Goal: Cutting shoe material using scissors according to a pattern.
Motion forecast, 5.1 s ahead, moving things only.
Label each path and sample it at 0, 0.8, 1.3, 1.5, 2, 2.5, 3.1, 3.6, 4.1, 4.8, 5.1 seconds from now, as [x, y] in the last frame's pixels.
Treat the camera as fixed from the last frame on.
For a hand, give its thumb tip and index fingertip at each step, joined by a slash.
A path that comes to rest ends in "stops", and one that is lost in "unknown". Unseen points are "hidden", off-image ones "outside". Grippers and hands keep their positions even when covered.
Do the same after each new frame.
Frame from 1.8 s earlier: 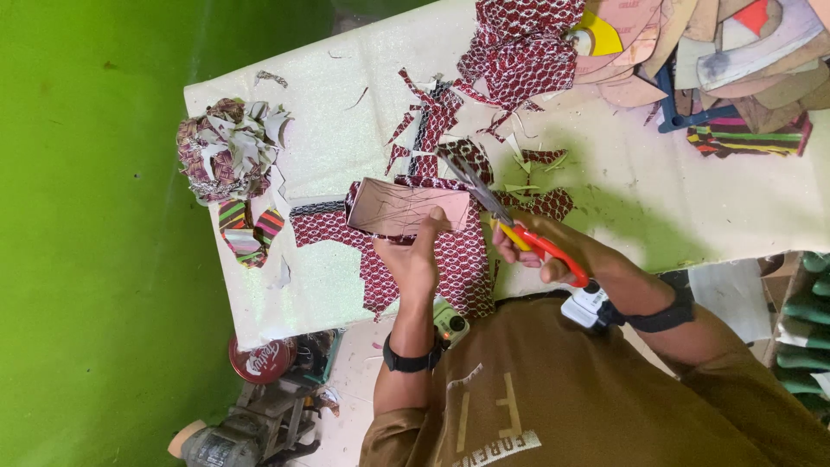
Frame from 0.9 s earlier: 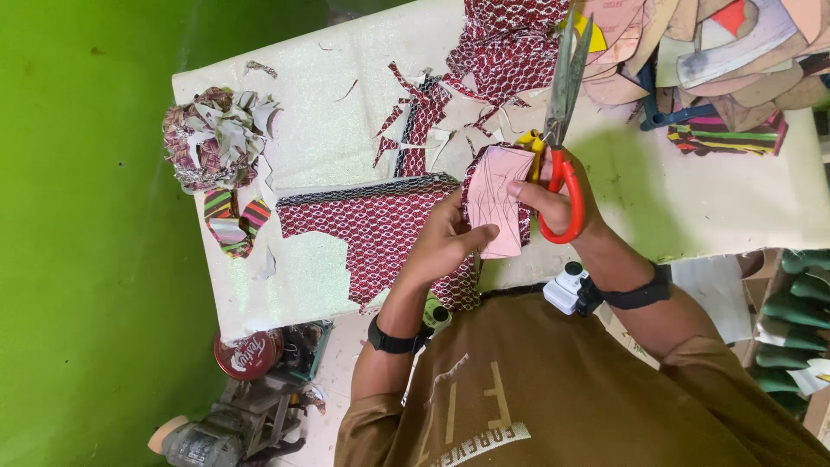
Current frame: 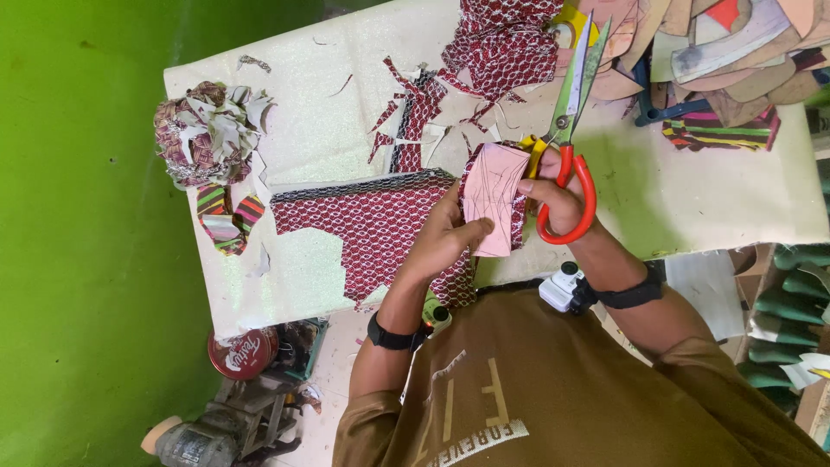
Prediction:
scissors with red and yellow handles: [563, 132] [556, 138] [566, 137] [582, 132] [561, 146] [574, 156] [596, 155] [589, 157] [585, 156] [573, 163] [574, 163]
pink pattern with maroon fabric piece: [494, 197] [496, 199] [494, 210] [497, 219] [502, 235] [491, 236] stops
left hand: [490, 224]/[489, 184] [494, 208]/[494, 179] [486, 204]/[487, 194] [494, 217]/[489, 208] [496, 209]/[495, 212] [489, 210]/[478, 184] [482, 216]/[473, 184] [480, 216]/[471, 184] [480, 217]/[471, 187] [487, 219]/[485, 188] [488, 234]/[478, 190]
right hand: [526, 186]/[513, 160] [514, 186]/[508, 164] [523, 184]/[522, 161] [527, 184]/[541, 161] [508, 199]/[520, 177] [520, 209]/[525, 186] [538, 212]/[534, 189] [532, 213]/[531, 190] [530, 213]/[529, 192] [518, 216]/[526, 194] [516, 212]/[530, 190]

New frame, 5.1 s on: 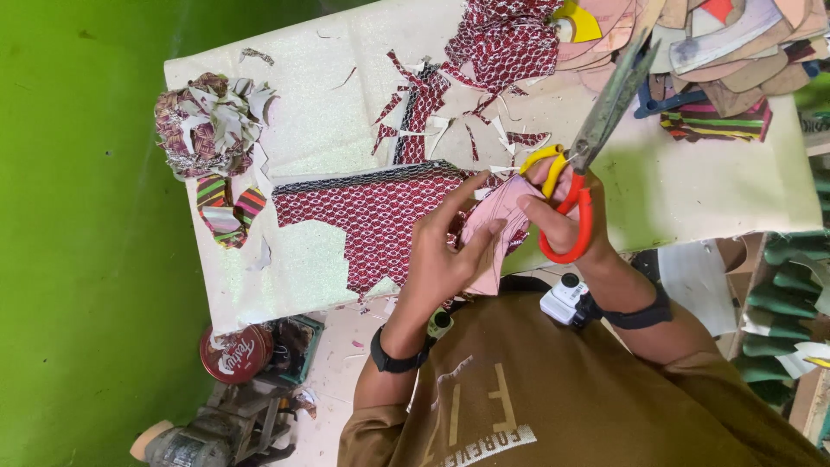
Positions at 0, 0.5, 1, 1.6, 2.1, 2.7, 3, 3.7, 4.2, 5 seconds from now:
scissors with red and yellow handles: [580, 154] [614, 144] [622, 146] [646, 149] [616, 145] [512, 117] [474, 114] [342, 139] [331, 142] [336, 132]
pink pattern with maroon fabric piece: [497, 228] [512, 202] [517, 203] [514, 195] [485, 189] [401, 184] [376, 182] [315, 216] [308, 223] [305, 206]
left hand: [497, 221]/[488, 177] [505, 249]/[473, 178] [504, 241]/[477, 181] [483, 236]/[477, 217] [449, 226]/[448, 213] [352, 206]/[350, 212] [335, 209]/[341, 207] [310, 224]/[315, 202] [294, 238]/[285, 193] [316, 256]/[322, 210]
right hand: [522, 204]/[536, 182] [542, 184]/[563, 167] [548, 188]/[568, 169] [565, 177]/[590, 160] [539, 175]/[561, 155] [456, 173]/[472, 150] [424, 163]/[441, 133] [330, 195]/[335, 168] [326, 201]/[334, 175] [326, 177]/[339, 166]

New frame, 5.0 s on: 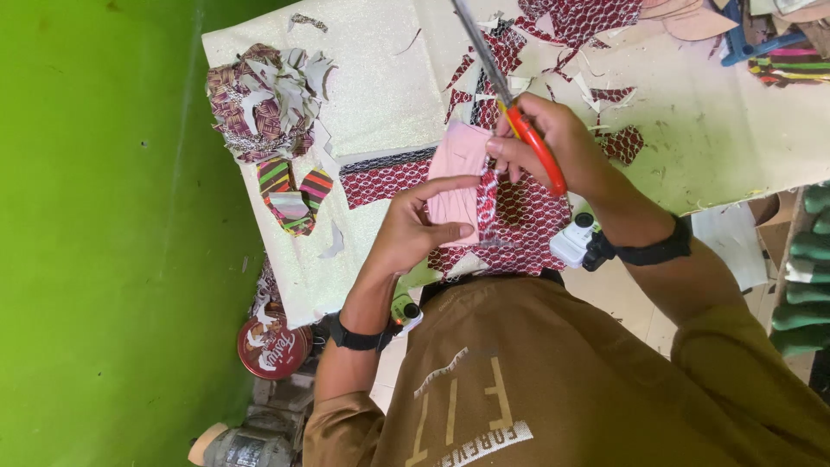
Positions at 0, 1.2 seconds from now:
scissors with red and yellow handles: [506, 101] [618, 212]
pink pattern with maroon fabric piece: [462, 184] [518, 108]
left hand: [473, 239]/[484, 188] [556, 146]/[526, 98]
right hand: [490, 152]/[501, 140] [626, 230]/[602, 237]

